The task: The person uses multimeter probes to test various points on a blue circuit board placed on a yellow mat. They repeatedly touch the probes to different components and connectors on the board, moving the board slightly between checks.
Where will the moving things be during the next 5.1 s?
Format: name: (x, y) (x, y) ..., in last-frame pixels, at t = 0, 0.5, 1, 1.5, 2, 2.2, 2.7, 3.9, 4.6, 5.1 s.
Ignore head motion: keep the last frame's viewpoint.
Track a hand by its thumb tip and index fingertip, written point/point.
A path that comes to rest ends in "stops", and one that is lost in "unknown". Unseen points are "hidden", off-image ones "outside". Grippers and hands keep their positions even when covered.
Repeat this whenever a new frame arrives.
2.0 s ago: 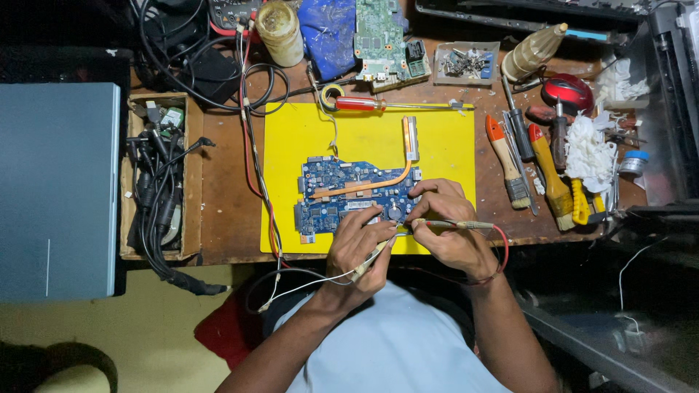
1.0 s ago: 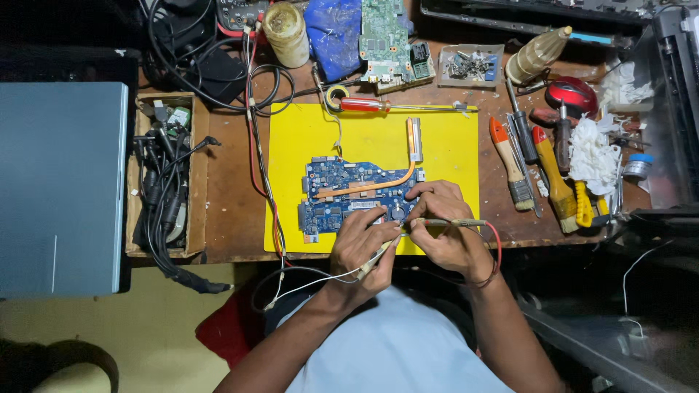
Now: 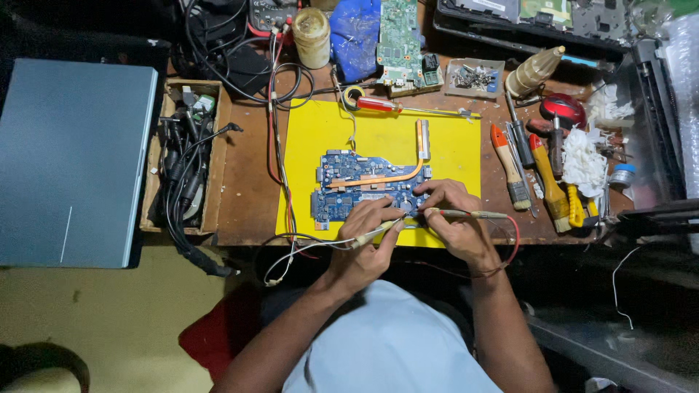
blue circuit board with copper heat pipe: (370, 189) (378, 192) (376, 192) (375, 190) (375, 189) (374, 188) (390, 192) stops
taped multimeter probe with white lead: (375, 233) (300, 190) (302, 196) (281, 186) (284, 189) (284, 183) (283, 184) (288, 204) (295, 202) (299, 208)
taped multimeter probe with red lead: (464, 214) (466, 203) (464, 205) (467, 201) (454, 202) (455, 201) (473, 207) (480, 212) (482, 213) (460, 233)
left hand: (400, 223)/(402, 216) (323, 177)/(323, 171) (324, 184)/(324, 170) (306, 175)/(311, 171) (304, 172)/(310, 163) (305, 169)/(313, 163) (301, 167)/(312, 158) (312, 185)/(320, 176) (316, 186)/(323, 178) (324, 187)/(323, 175)
right hand: (425, 211)/(422, 208) (435, 182)/(438, 173) (439, 185)/(440, 175) (443, 178)/(440, 166) (434, 179)/(439, 163) (433, 180)/(443, 160) (443, 186)/(459, 160) (447, 188)/(466, 164) (452, 186)/(467, 166) (446, 207)/(456, 179)

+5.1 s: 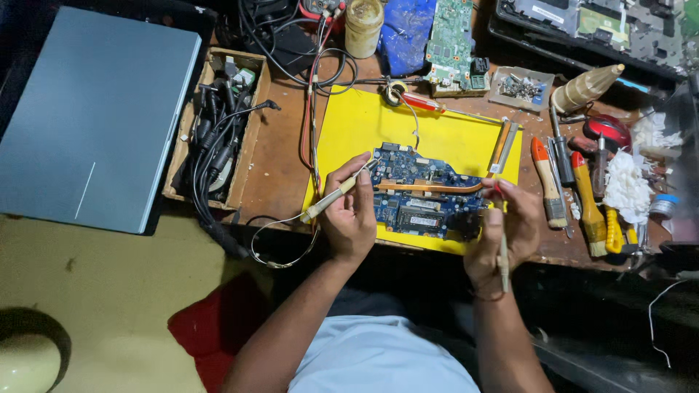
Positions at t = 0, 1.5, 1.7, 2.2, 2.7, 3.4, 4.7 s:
taped multimeter probe with white lead: (336, 194) (357, 201) stops
taped multimeter probe with red lead: (502, 242) (420, 219) stops
left hand: (366, 176)/(366, 164) (383, 177)/(383, 173) stops
right hand: (491, 214)/(504, 186) (402, 191)/(408, 187) stops

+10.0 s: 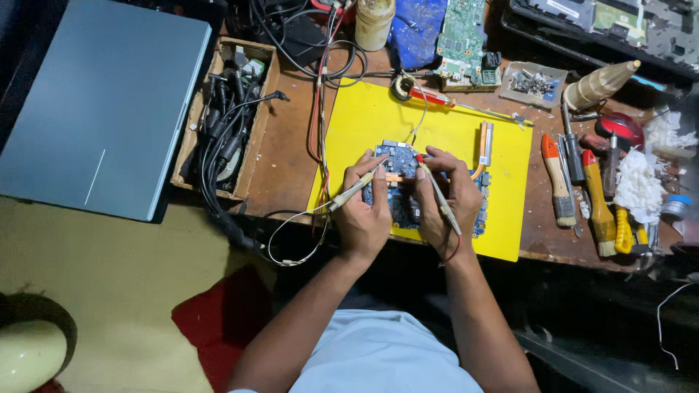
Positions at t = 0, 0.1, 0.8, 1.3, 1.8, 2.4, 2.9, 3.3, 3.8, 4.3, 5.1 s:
taped multimeter probe with white lead: (356, 187) (354, 187) (337, 201) (349, 219) (354, 220) stops
taped multimeter probe with red lead: (439, 195) (444, 197) (522, 237) (439, 235) (435, 234) stops
left hand: (381, 170)/(383, 161) (380, 170)/(381, 162) (367, 194)/(368, 185) (377, 216)/(377, 208) (377, 217)/(380, 211) stops
right hand: (423, 171)/(428, 164) (428, 170)/(433, 162) (497, 209)/(512, 194) (401, 221)/(400, 215) stops

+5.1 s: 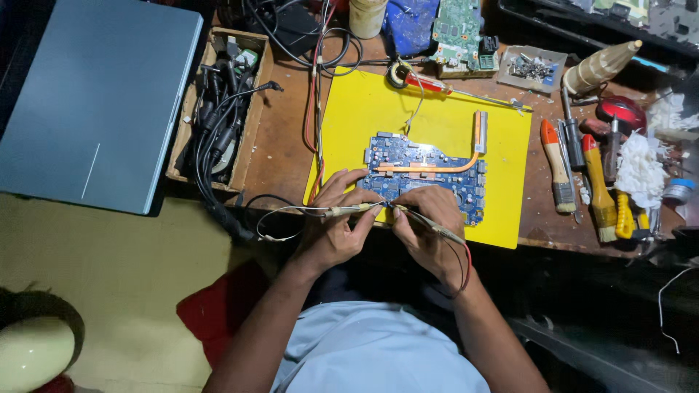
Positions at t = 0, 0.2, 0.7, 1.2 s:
taped multimeter probe with white lead: (351, 210) (349, 207) (364, 186) (434, 191)
taped multimeter probe with red lead: (429, 223) (432, 223) (577, 229) (541, 223)
left hand: (375, 206)/(377, 201) (377, 205)/(377, 200) (400, 188)/(402, 181) (469, 196)/(471, 186)
right hand: (397, 207)/(395, 203) (398, 209)/(397, 203) (543, 196)/(537, 185) (504, 197)/(502, 194)

